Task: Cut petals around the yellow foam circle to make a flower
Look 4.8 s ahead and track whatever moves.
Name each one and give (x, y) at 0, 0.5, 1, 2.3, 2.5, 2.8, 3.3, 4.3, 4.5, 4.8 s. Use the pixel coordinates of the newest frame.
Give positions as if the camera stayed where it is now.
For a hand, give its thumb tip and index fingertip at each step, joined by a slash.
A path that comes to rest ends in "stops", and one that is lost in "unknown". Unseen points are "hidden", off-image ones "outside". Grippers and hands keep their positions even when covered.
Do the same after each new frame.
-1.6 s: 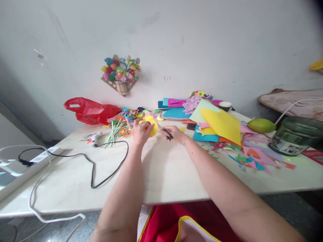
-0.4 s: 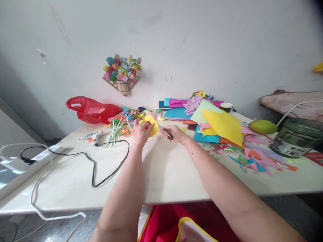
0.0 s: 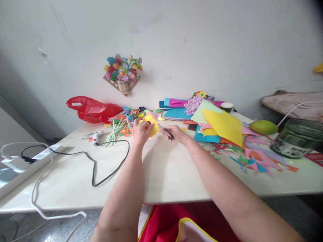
black-handled scissors: (165, 130) (165, 130) (167, 126) (169, 124) (168, 125) (168, 125) (165, 128) (164, 131) stops
left hand: (152, 124)/(151, 128) (152, 124)/(151, 128) (151, 123)/(150, 127) (160, 126)/(159, 129) (161, 124)/(159, 128) (160, 124)/(158, 129) (152, 122)/(152, 126) unknown
right hand: (160, 131)/(165, 136) (161, 132)/(165, 137) (163, 128)/(167, 133) (165, 127)/(166, 121) (164, 128)/(165, 122) (164, 129)/(164, 123) (161, 131)/(162, 131) (160, 132)/(161, 135) stops

